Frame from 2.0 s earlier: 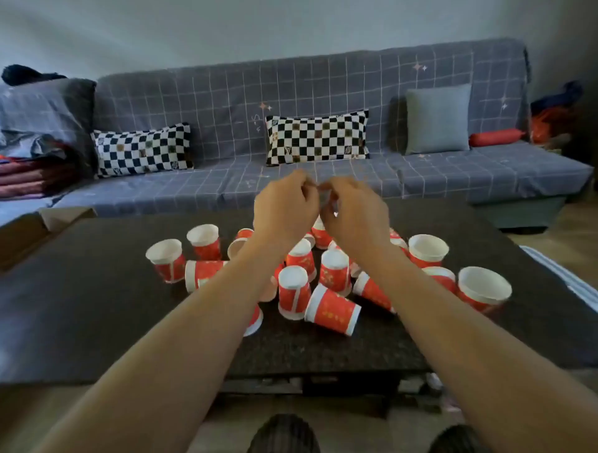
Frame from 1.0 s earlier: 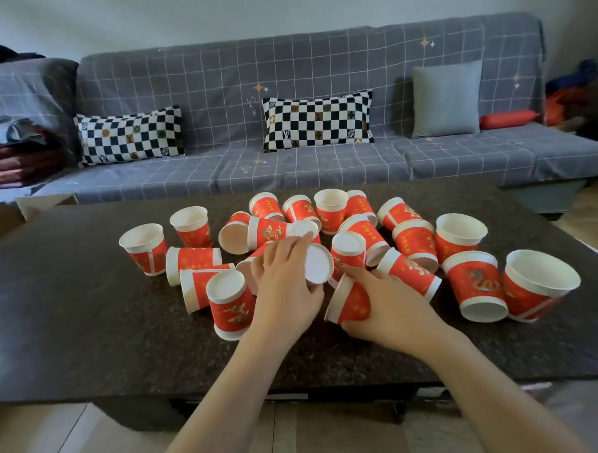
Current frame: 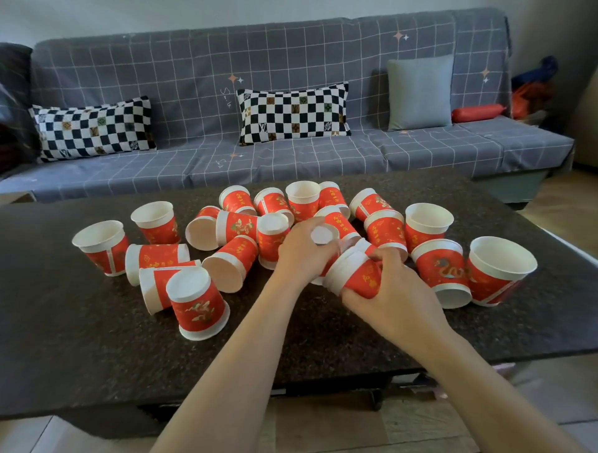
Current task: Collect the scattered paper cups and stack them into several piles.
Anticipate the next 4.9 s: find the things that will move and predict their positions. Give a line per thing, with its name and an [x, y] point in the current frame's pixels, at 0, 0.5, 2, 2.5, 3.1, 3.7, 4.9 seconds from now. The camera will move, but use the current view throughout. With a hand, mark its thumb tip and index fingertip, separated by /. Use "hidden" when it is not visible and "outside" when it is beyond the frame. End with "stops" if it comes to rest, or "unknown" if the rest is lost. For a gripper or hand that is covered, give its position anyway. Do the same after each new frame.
red paper cup: [363, 276] [370, 289] [356, 276] [338, 272] [253, 255] [193, 287] [288, 252]
red paper cup: [326, 245] [341, 267] hidden hidden hidden hidden hidden
red paper cup: [274, 238] [274, 238] [316, 241] [308, 227] hidden hidden hidden
red paper cup: [198, 303] [198, 303] [198, 303] [198, 303] [199, 315] [199, 325] hidden
red paper cup: [231, 262] [231, 262] [231, 262] [231, 262] [231, 262] [231, 262] [232, 207]
red paper cup: [371, 252] [371, 252] [371, 252] [371, 252] [371, 252] [371, 252] [358, 265]
left hand: [344, 232]/[331, 212] [330, 269]/[355, 238] [322, 220]/[294, 232] [319, 230]/[314, 232] [217, 250]/[216, 210] [172, 315]/[184, 301] [208, 211]/[208, 199]
right hand: [337, 287]/[366, 244] [347, 293]/[365, 255] [335, 281]/[361, 244] [314, 276]/[344, 235] [218, 272]/[247, 219] [168, 305]/[178, 244] [344, 272]/[363, 224]

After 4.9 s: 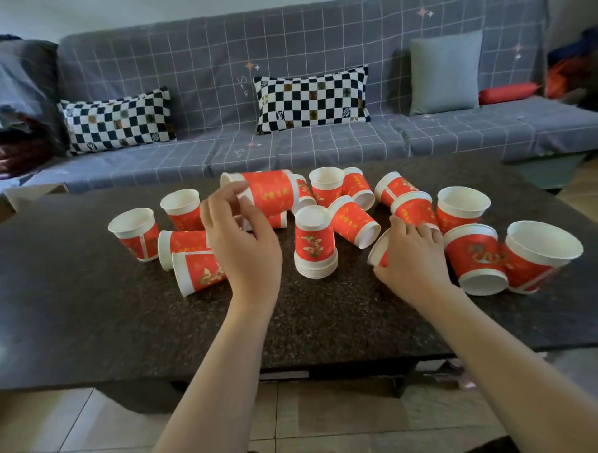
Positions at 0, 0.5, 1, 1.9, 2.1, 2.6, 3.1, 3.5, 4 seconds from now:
red paper cup: [263, 192] [410, 243] hidden hidden hidden hidden hidden hidden hidden
red paper cup: [388, 250] [424, 254] [405, 256] [498, 275] [505, 279] [528, 272] [560, 286] [532, 264] [534, 235]
red paper cup: [353, 221] [353, 221] [362, 231] hidden hidden hidden hidden hidden hidden
red paper cup: [477, 259] [477, 259] [477, 259] [466, 236] [459, 245] hidden hidden hidden hidden
red paper cup: [536, 257] [536, 257] [536, 257] [536, 257] [536, 257] [536, 257] [534, 218] [503, 240] hidden
left hand: [240, 196]/[240, 184] [411, 225]/[426, 213] [360, 210]/[347, 192] [484, 221]/[477, 217] [477, 231]/[467, 232] [537, 220]/[537, 251] [525, 215]/[527, 216] [507, 234]/[503, 254] [457, 214]/[454, 201]
right hand: [371, 258]/[392, 210] [392, 262]/[424, 204] [389, 261]/[416, 216] [473, 270]/[517, 230] [483, 277]/[520, 246] [500, 269]/[539, 230] [536, 282]/[579, 244] [503, 261]/[549, 218] [515, 224]/[568, 187]

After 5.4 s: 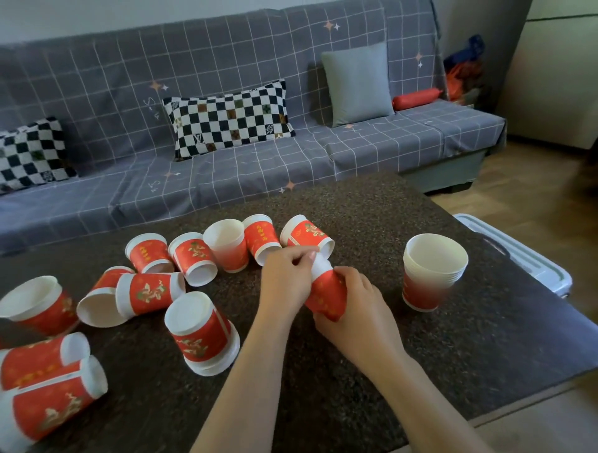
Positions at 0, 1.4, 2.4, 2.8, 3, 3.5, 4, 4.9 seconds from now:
red paper cup: [327, 293] [324, 270] [315, 274] [317, 269] [331, 250] [345, 261] stops
red paper cup: [263, 238] [269, 250] hidden hidden hidden hidden hidden hidden
red paper cup: [228, 245] [228, 245] [232, 239] [309, 253] hidden hidden hidden hidden
red paper cup: [149, 293] [149, 293] [149, 293] [149, 293] [149, 293] [149, 293] [159, 297] [186, 267]
left hand: [310, 250]/[319, 244] [274, 234]/[268, 224] [261, 245]/[256, 218] [309, 234]/[319, 233] [331, 238]/[340, 208] [235, 207]/[244, 199] [143, 280]/[138, 273] [144, 248]/[137, 237]
right hand: [313, 311]/[332, 265] [312, 280]/[335, 250] [306, 286]/[327, 247] [301, 283]/[330, 236] [313, 256]/[338, 224] [260, 265]/[281, 217] [177, 268]/[215, 239] [197, 284]/[197, 241]

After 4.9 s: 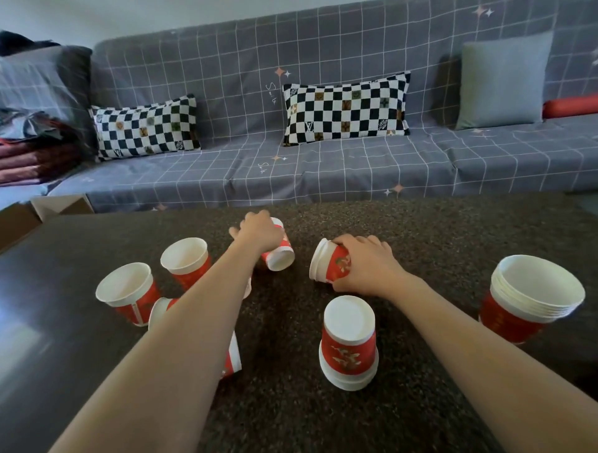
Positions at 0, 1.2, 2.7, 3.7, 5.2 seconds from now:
red paper cup: [335, 262] [321, 266] [381, 280] stops
red paper cup: [246, 285] [285, 265] hidden hidden hidden
red paper cup: [188, 262] [188, 262] [382, 250] hidden hidden
red paper cup: [163, 312] [163, 312] [163, 312] [212, 301] [390, 247]
red paper cup: [224, 355] [224, 355] [224, 355] [216, 360] [512, 271]
left hand: [277, 230]/[268, 217] [278, 251]/[292, 248] [359, 251]/[370, 241] [179, 326]/[184, 292] [413, 267]/[413, 245]
right hand: [328, 281]/[332, 235] [307, 291]/[295, 243] [372, 290]/[413, 243] [226, 382]/[225, 323] [492, 276]/[517, 247]

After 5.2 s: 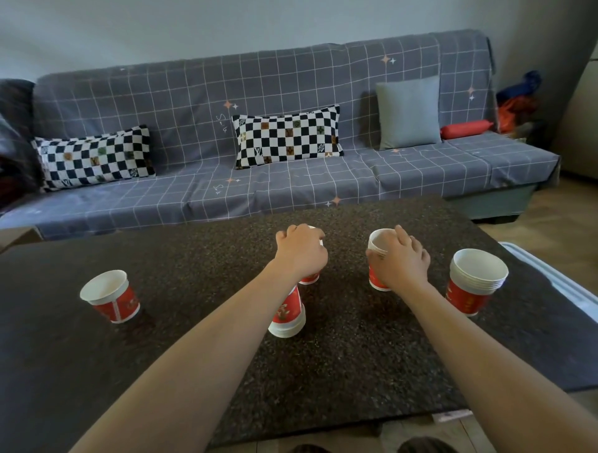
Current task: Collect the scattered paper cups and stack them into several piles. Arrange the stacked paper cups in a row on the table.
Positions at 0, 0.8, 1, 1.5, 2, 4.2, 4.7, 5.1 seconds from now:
red paper cup: [473, 285] [473, 285] [473, 285] [473, 285] [473, 285] [473, 285] [470, 272] [529, 267]
red paper cup: [111, 296] [111, 296] [113, 289] [265, 236] [291, 287] [484, 230] stops
left hand: [320, 246]/[322, 233] [149, 286]/[139, 259] [130, 295]/[132, 279] [250, 261]/[256, 239] [305, 309]/[281, 283] [532, 280]/[511, 264] [479, 279]/[442, 245] [493, 244]/[503, 270]
right hand: [369, 247]/[386, 229] [180, 283]/[176, 261] [172, 296]/[172, 265] [246, 243]/[267, 206] [285, 303]/[289, 262] [516, 279]/[504, 267] [450, 293]/[470, 275] [520, 274]/[563, 259]

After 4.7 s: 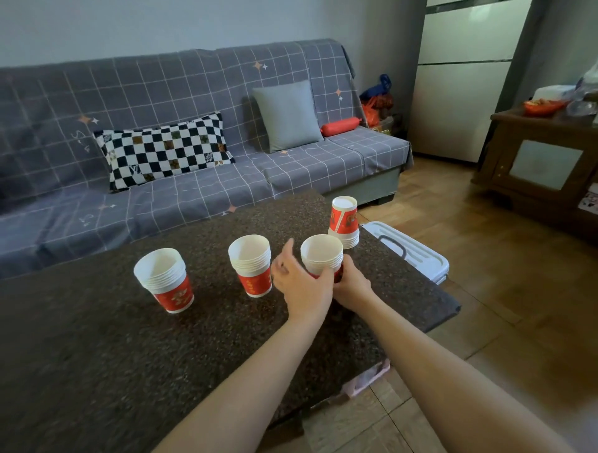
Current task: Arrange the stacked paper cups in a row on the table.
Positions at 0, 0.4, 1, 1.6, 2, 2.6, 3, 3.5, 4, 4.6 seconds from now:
red paper cup: [323, 260] [366, 244] [363, 233] stops
red paper cup: [253, 268] [253, 268] [253, 268] [245, 268] [327, 248] [391, 252] stops
red paper cup: [167, 283] [167, 283] [167, 283] [167, 283] [167, 283] [167, 283] [167, 283] [167, 283] [273, 262] [428, 280]
left hand: [327, 265]/[294, 240] [337, 230]/[354, 250] [353, 251]/[355, 246] [281, 249]/[276, 224] [308, 248]/[307, 247] [382, 282]/[391, 271] [329, 266]/[327, 251] [182, 262]/[148, 241] [251, 247]/[255, 258] [405, 294]/[410, 305]
right hand: [313, 283]/[331, 261] [358, 252]/[388, 232] [349, 243]/[374, 224] [284, 280]/[298, 256] [316, 259]/[350, 245] [369, 264]/[403, 238] [343, 264]/[361, 241] [187, 304]/[208, 264] [262, 255]/[282, 257] [402, 281]/[436, 270]

